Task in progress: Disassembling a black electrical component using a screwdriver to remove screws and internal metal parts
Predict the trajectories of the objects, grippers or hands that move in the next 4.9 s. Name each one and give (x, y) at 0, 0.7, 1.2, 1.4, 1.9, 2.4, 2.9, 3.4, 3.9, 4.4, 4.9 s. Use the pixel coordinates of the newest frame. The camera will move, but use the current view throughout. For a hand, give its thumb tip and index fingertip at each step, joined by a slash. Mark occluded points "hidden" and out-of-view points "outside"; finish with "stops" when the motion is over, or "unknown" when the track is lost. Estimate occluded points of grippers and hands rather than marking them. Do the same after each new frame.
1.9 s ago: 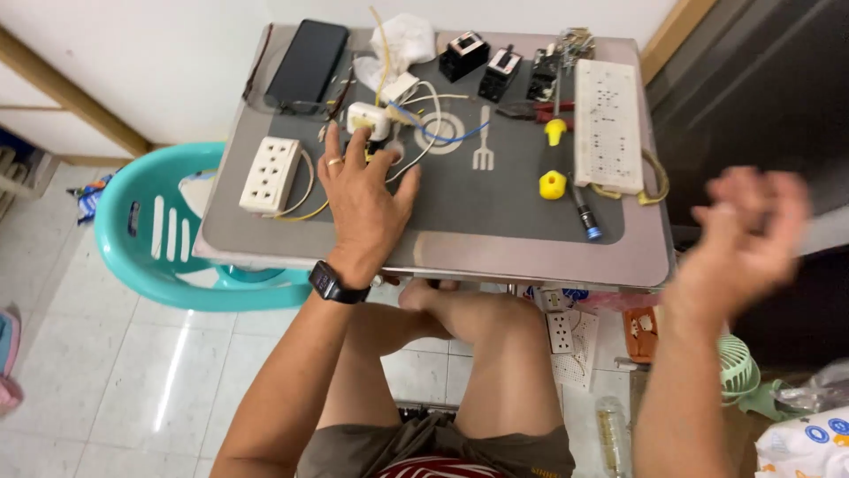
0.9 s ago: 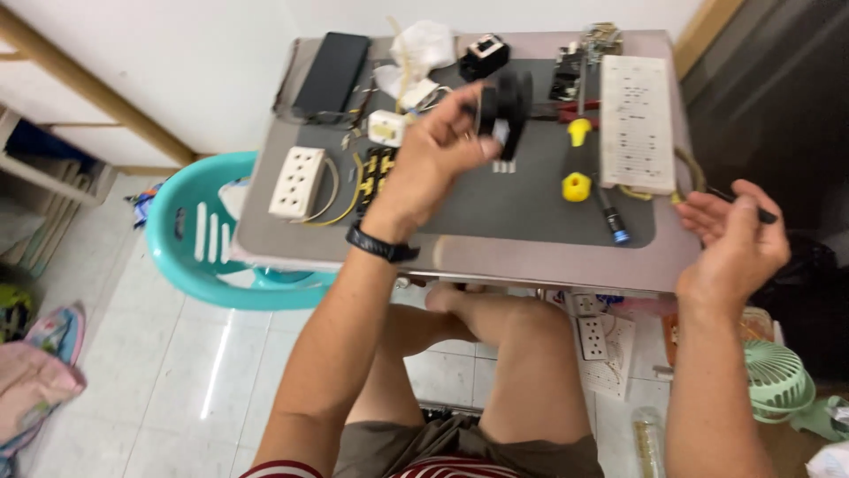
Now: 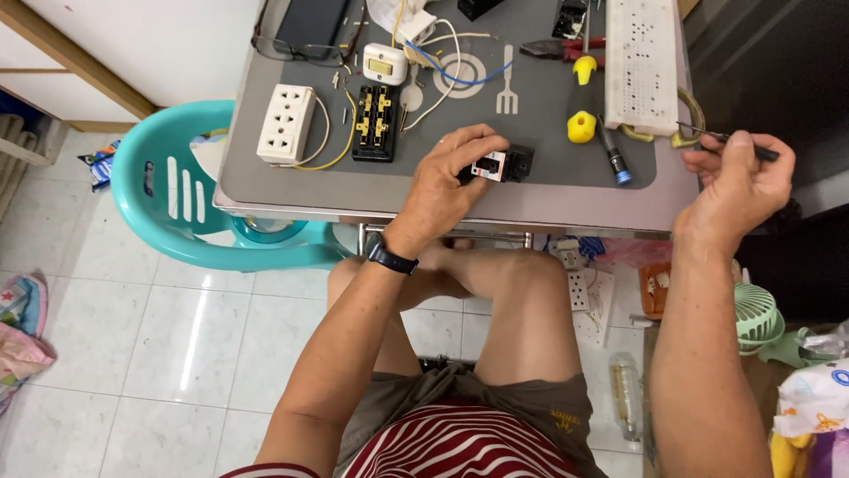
black circuit breaker housing: (501, 165) (492, 132) (473, 132) (472, 132) (474, 131) (478, 124) (484, 125) (478, 127) (472, 125) (476, 127) (479, 129)
small black screwdriver: (743, 145) (731, 154) (567, 125) (540, 128) (531, 122) (540, 113) (546, 114) (535, 106) stops
left hand: (477, 183)/(506, 148) (489, 153)/(483, 127) (455, 120)/(477, 100) (455, 121)/(478, 100) (456, 118)/(473, 98) (468, 119)/(464, 91) (476, 118)/(477, 97) (470, 118)/(476, 106) (465, 116)/(475, 107) (469, 116)/(476, 122) (470, 113)/(483, 118)
right hand: (741, 136)/(747, 139) (718, 138)/(720, 141) (566, 116)/(567, 117) (543, 119)/(545, 120) (529, 112)/(531, 114) (562, 90)/(562, 129) (547, 107)/(558, 120) (553, 92)/(543, 80) (544, 93)/(543, 74) (533, 83)/(536, 73) (544, 98)/(540, 76)

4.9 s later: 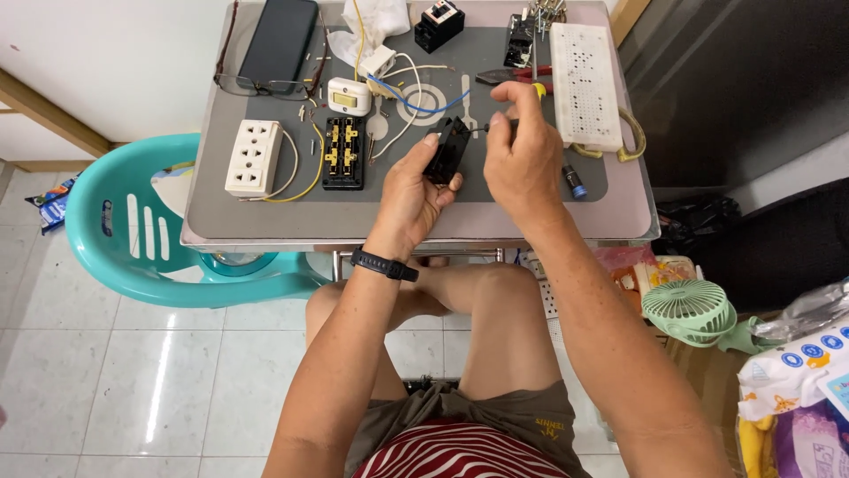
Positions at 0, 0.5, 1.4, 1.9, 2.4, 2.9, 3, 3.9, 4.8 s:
small black screwdriver: (494, 127) (494, 127) (496, 128) (490, 166) (474, 175) (471, 184) (470, 184) (462, 176) (464, 168)
black breaker base plate with metal contacts: (451, 153) (446, 149) (446, 151) (436, 150) (437, 150) (433, 154) (433, 154) (432, 147) (434, 146)
left hand: (435, 135)/(448, 139) (430, 134)/(444, 139) (429, 136)/(442, 141) (418, 134)/(439, 143) (419, 138)/(443, 148) (415, 138)/(440, 149) (414, 138)/(439, 149) (418, 137)/(431, 147) (417, 130)/(432, 145)
right hand: (502, 119)/(496, 99) (495, 111)/(496, 102) (497, 117)/(497, 101) (484, 152)/(482, 137) (458, 163)/(457, 147) (456, 165)/(446, 148) (463, 168)/(453, 152) (452, 164)/(442, 149) (452, 159)/(454, 145)

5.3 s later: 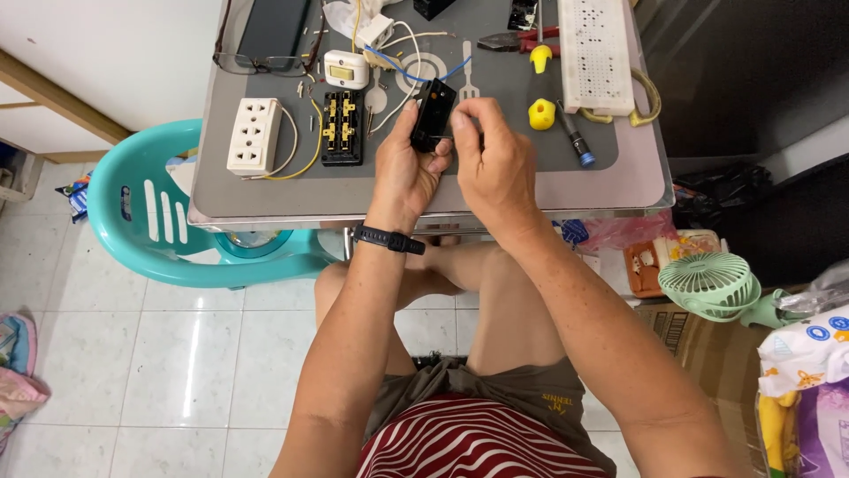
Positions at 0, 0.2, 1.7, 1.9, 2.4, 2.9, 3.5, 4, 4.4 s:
small black screwdriver: (456, 137) (463, 136) (461, 130) (458, 133) (461, 133) (464, 136) (475, 133) (513, 116) (508, 107)
right hand: (465, 117)/(455, 109) (450, 127)/(451, 107) (470, 113)/(470, 102) (470, 120)/(459, 106) (469, 119)/(461, 101) (476, 117)/(462, 104) (467, 126)/(465, 101) (507, 112)/(503, 94) (499, 102)/(496, 83)

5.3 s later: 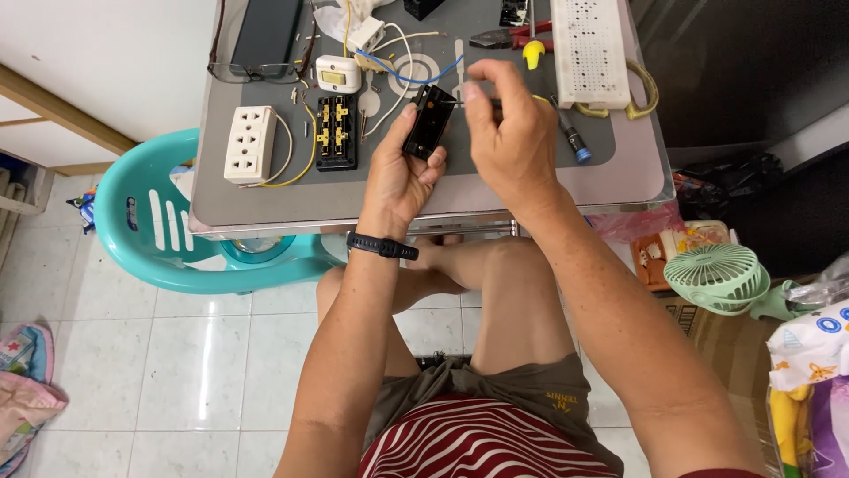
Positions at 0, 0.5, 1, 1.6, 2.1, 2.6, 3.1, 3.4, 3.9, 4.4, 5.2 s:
black circuit breaker housing: (427, 122) (432, 122) (440, 122) (436, 119) (446, 97) (447, 84) (414, 103) (379, 119) (395, 136) (477, 136) (467, 117)
small black screwdriver: (483, 102) (491, 100) (511, 102) (500, 107) (530, 126) (544, 126) (518, 124) (456, 127) (461, 100) (641, 113) (688, 118)
black breaker base plate with metal contacts: (431, 125) (435, 124) (442, 124) (439, 121) hidden hidden hidden hidden hidden hidden (459, 148)
left hand: (412, 108)/(427, 110) (418, 109)/(425, 114) (428, 108)/(434, 117) (427, 104)/(432, 111) (457, 99)/(444, 80) (458, 90)/(444, 65) (425, 109)/(404, 74) (389, 118)/(371, 91) (407, 144)/(383, 101) (478, 155)/(489, 108) (476, 135)/(478, 87)
right hand: (475, 91)/(470, 73) (484, 96)/(483, 69) (504, 97)/(502, 72) (495, 112)/(492, 86) (527, 127)/(518, 120) (541, 121)/(538, 113) (516, 129)/(511, 109) (446, 133)/(456, 112) (476, 104)/(472, 96) (620, 92)/(614, 64) (662, 100)/(645, 83)

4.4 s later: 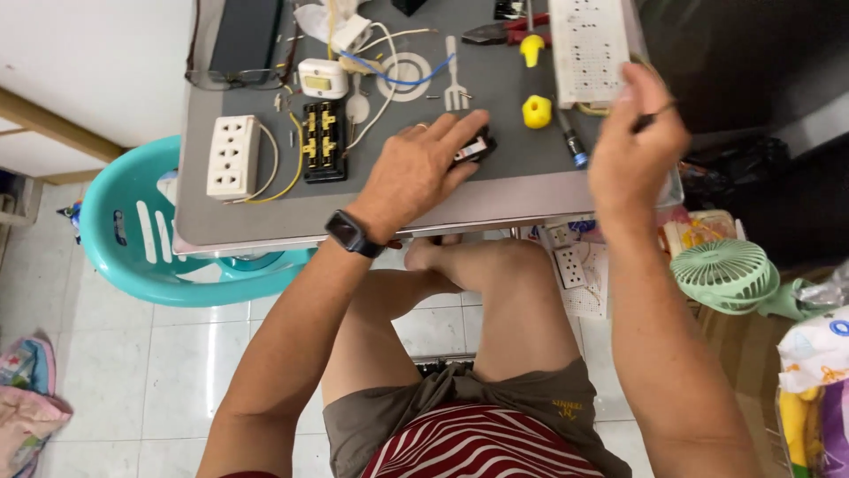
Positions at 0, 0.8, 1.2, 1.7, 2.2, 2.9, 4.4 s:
black circuit breaker housing: (471, 146) (459, 127) (435, 98) (413, 117) (418, 116) (408, 118) (410, 99)
small black screwdriver: (646, 119) (697, 121) (696, 122) (680, 125) (571, 160) (455, 114) (547, 93)
metal switch mechanism with black lever: hidden hidden hidden (414, 124) (419, 123) hidden (477, 95)
left hand: (472, 166)/(482, 117) (470, 146)/(470, 95) (430, 89)/(434, 107) (399, 95)/(419, 112) (401, 97)/(422, 110) (390, 107)/(406, 120) (387, 83)/(410, 94)
right hand: (623, 97)/(616, 67) (669, 103)/(650, 84) (667, 105)/(648, 87) (653, 101)/(640, 98) (531, 135)/(532, 124) (413, 121)/(419, 139) (490, 92)/(494, 105)

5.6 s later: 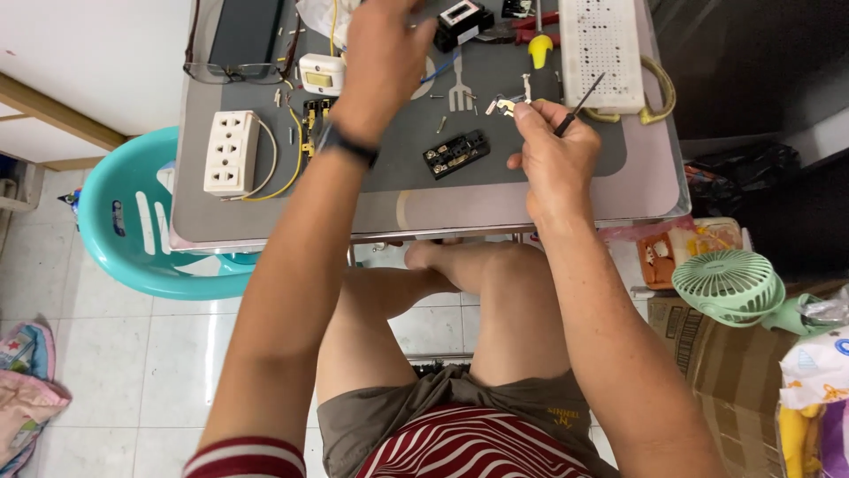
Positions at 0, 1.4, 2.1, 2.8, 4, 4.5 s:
small black screwdriver: (572, 116) (551, 114) (505, 130) stops
black breaker base plate with metal contacts: (456, 153) (456, 153) (456, 153) (458, 167) (448, 165) (468, 184)
metal switch mechanism with black lever: (507, 106) (442, 106) (409, 138) (408, 135) (430, 123) (429, 135)
left hand: (427, 33)/(427, 4) (432, 118)/(434, 98) (401, 154)/(395, 131) (399, 152)/(392, 127) (409, 131)/(412, 113) (409, 137)/(415, 124)
right hand: (520, 107)/(522, 109) (507, 115)/(504, 112) (504, 138)/(508, 126) (466, 192)/(488, 167) (463, 200)/(457, 131) (470, 213)/(489, 166)

